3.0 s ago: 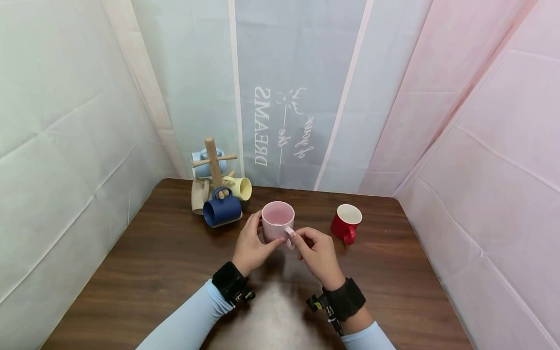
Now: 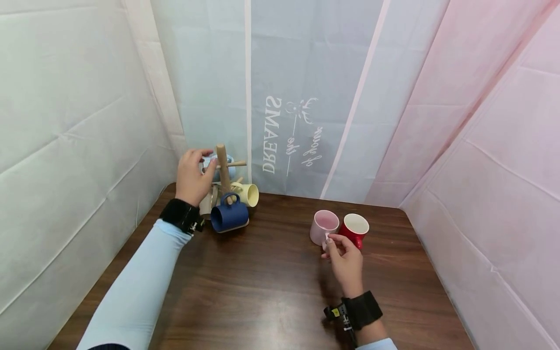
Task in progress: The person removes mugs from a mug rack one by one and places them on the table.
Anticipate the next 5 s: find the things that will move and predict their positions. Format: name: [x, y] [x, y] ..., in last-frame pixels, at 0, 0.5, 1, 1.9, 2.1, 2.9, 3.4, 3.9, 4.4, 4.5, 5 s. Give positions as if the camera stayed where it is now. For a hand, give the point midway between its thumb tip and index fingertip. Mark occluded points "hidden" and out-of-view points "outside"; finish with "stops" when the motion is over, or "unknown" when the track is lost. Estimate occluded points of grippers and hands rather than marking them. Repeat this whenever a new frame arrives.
light blue mug: [218, 168] [218, 168] [218, 168] [218, 168] [218, 168] [218, 168] [218, 168] [218, 168] [218, 168] [218, 168] [223, 184]
left hand: [216, 155] [220, 143] [226, 147] [227, 146] [228, 147] [227, 145] [227, 149] [229, 149] [220, 144] [201, 150] [197, 193]
right hand: [333, 241] [320, 246] [320, 248] [321, 249] [321, 249] [318, 250] [319, 250] [319, 246] [313, 248] stops

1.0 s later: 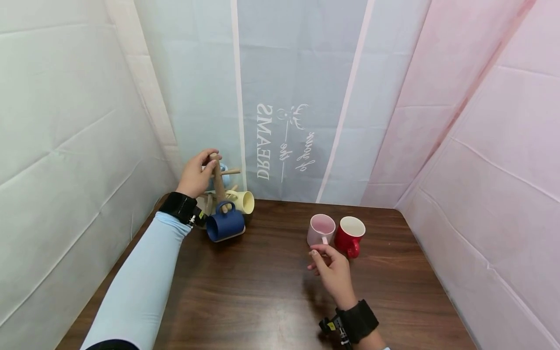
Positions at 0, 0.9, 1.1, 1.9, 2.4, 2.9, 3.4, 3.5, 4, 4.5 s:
light blue mug: [220, 176] [220, 176] [220, 176] [220, 176] [220, 176] [220, 176] [220, 176] [220, 176] [210, 194] [209, 194]
left hand: [218, 155] [219, 154] [221, 155] [220, 153] [219, 157] [221, 157] [212, 152] [193, 159] [191, 202] [205, 200]

